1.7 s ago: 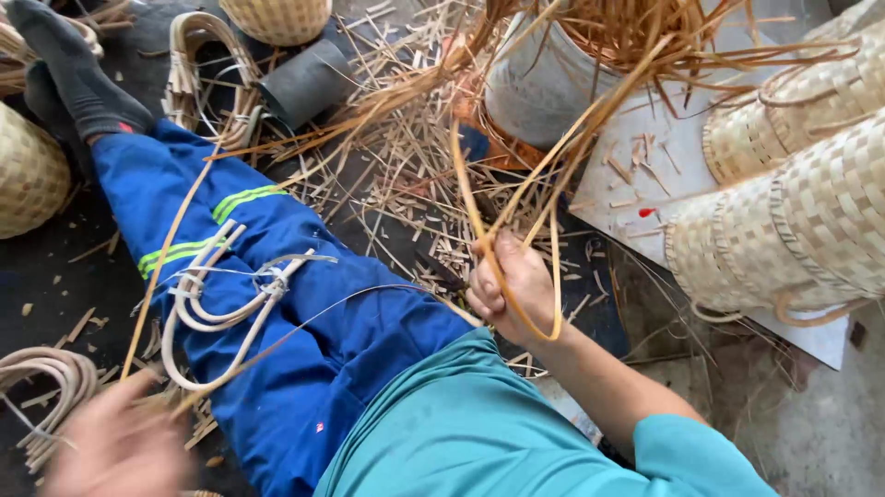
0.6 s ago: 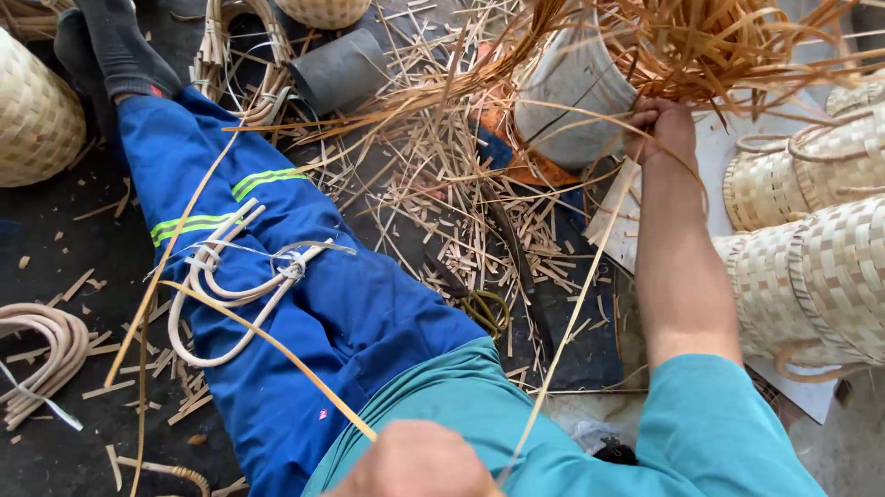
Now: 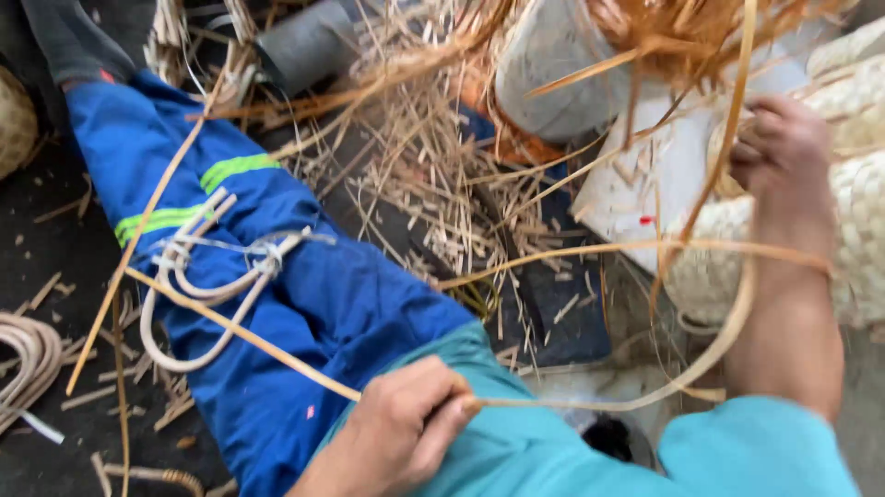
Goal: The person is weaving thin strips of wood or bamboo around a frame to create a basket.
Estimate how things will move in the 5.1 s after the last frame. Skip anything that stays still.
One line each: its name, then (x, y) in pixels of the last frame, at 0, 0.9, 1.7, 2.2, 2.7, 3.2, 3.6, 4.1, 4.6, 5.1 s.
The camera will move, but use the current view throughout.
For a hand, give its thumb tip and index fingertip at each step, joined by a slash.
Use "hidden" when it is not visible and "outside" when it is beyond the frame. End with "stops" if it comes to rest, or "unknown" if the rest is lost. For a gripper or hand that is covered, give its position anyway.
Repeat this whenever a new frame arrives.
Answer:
long thin bamboo strip: (512, 403) (443, 414) (359, 392) (352, 409) (347, 421) (387, 381) (392, 390) (394, 393) (403, 392) (400, 385)
tangled bunch of orange strips: (671, 30) (671, 30) (634, 51) (630, 49) (624, 48) (558, 104) (565, 89) (571, 88) (568, 92) (573, 99)
left hand: (471, 410)/(463, 407) (401, 424)/(397, 415) (287, 410)/(279, 407) unknown
right hand: (768, 94)/(762, 109) (681, 109)/(675, 117) (665, 261)/(661, 270) (645, 182)/(647, 182) (699, 184)/(689, 193) (619, 240)/(612, 239) (689, 101)/(677, 102) (695, 96)/(692, 93) (693, 101)/(690, 93) (687, 113)/(692, 93)

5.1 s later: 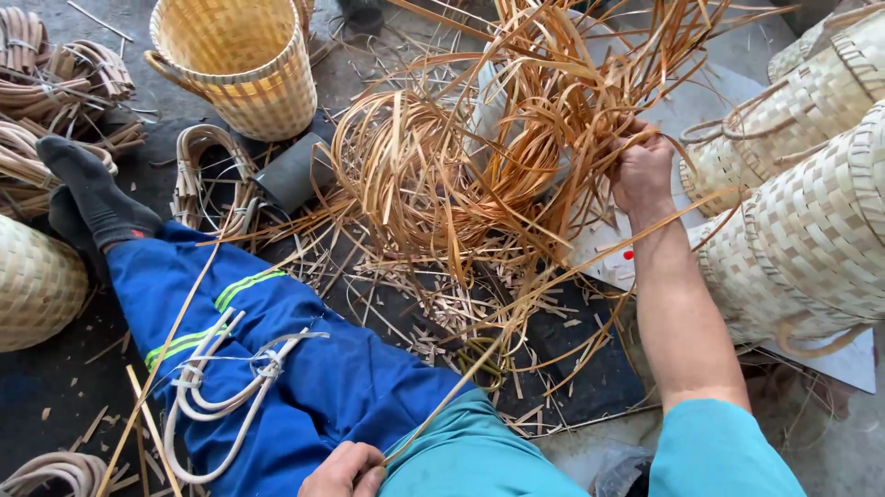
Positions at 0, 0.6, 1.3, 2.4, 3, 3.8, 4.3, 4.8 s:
long thin bamboo strip: (408, 443) (421, 425) (432, 423) (403, 421) stops
tangled bunch of orange strips: (512, 145) (499, 158) (522, 205) (502, 206) (520, 235) (518, 234) (502, 234) (507, 225)
left hand: (377, 474)/(379, 459) (397, 448)/(394, 434) (410, 444)/(407, 438) (488, 254)/(491, 253) (482, 239)/(478, 254) (450, 251)/(449, 257) (427, 238)/(429, 245) (440, 245)/(439, 252)
right hand: (614, 134)/(613, 116) (561, 216)/(553, 199) (656, 215)/(649, 222) (481, 319)/(474, 305) (487, 351)/(483, 326) (594, 263)/(596, 241) (639, 318)/(651, 315) (644, 240)/(657, 242)

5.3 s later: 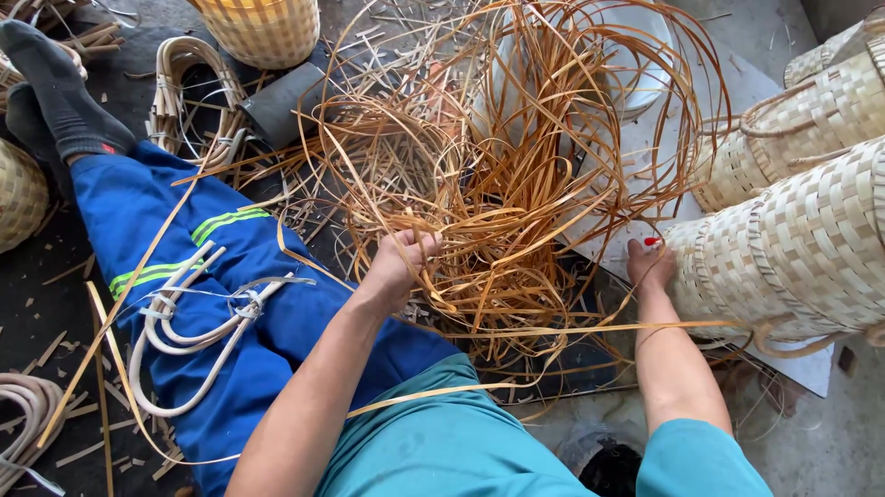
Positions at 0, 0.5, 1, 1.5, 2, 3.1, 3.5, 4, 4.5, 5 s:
tangled bunch of orange strips: (512, 214) (506, 231) (503, 238) (497, 223) (495, 220) (492, 216) (485, 215) stops
left hand: (439, 235)/(437, 243) (445, 239)/(445, 243) (431, 238)/(434, 239) (424, 250)/(427, 251) (418, 250)/(423, 253) (414, 251)/(416, 255) (412, 254)/(414, 262) (410, 256)/(413, 264) (414, 258)/(415, 268) (423, 249)/(424, 256)
right hand: (632, 240)/(649, 248) (587, 345)/(599, 337) (676, 267)/(659, 267) (609, 250)/(609, 231) (622, 232)/(632, 231) (597, 276)/(598, 275) (597, 265)/(600, 267) (596, 252)/(605, 251) (596, 244)/(606, 240) (599, 260)/(605, 257)

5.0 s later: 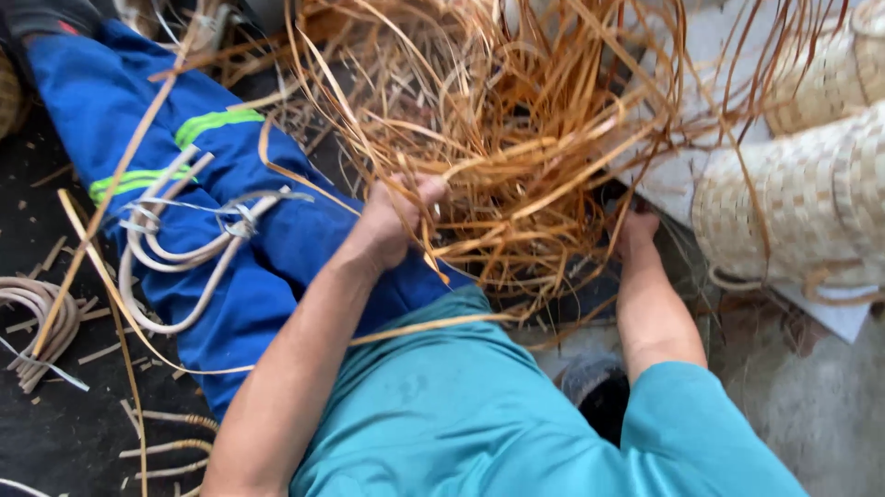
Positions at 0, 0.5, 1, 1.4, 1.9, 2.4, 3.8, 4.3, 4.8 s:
tangled bunch of orange strips: (519, 159) (520, 160) (499, 162) (490, 160) (486, 155) (501, 137) (481, 153) stops
left hand: (443, 186)/(444, 194) (462, 188)/(467, 191) (369, 198)/(380, 210) (431, 203)/(441, 216) (422, 213)/(428, 225) (415, 218)/(426, 228) (414, 214)/(420, 226) (463, 167)/(473, 144) (487, 171)/(485, 166)
right hand: (625, 212)/(631, 209) (541, 196)/(563, 169) (540, 153)/(556, 127) (491, 185)/(480, 162) (474, 178)/(476, 161) (474, 184)/(468, 176) (505, 119)/(496, 123) (466, 156)/(465, 148) (520, 92)/(519, 92)

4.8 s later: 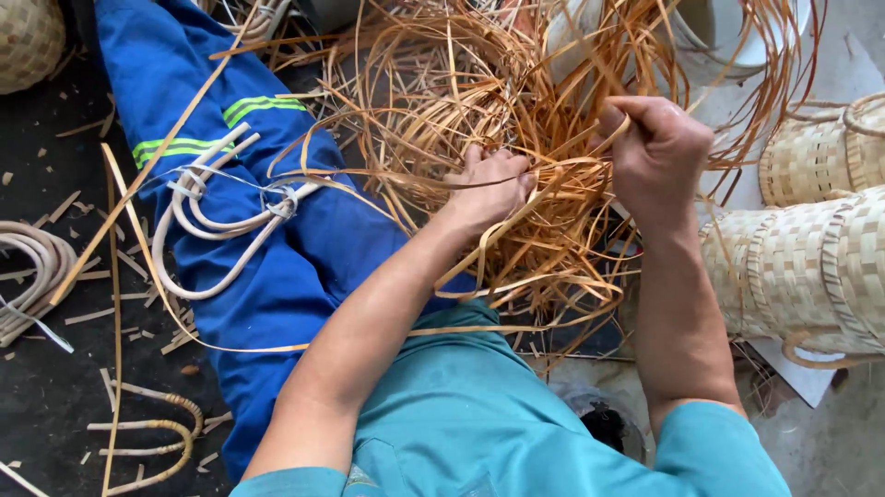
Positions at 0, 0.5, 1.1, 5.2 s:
long thin bamboo strip: (422, 331) (422, 331) (422, 331) (96, 489)
tangled bunch of orange strips: (539, 159) (521, 163) (521, 146) (242, 211)
left hand: (531, 177)/(527, 172) (485, 232)/(476, 220) (506, 156)/(465, 135) (236, 281)/(215, 257)
right hand: (605, 104)/(602, 105) (536, 167)/(539, 166) (520, 247)/(510, 248) (408, 279)/(376, 264)

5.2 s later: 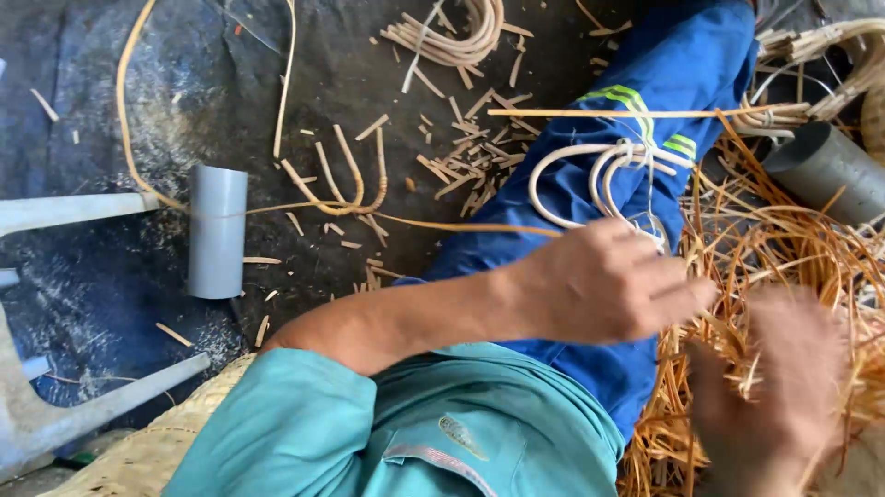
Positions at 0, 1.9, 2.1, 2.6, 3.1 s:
long thin bamboo strip: (401, 221) (560, 242) (589, 272) (609, 289) (640, 302)
left hand: (676, 301)/(703, 283) (494, 225)/(498, 216) (534, 245)/(544, 245) (565, 266)/(557, 260) (536, 220)/(543, 208)

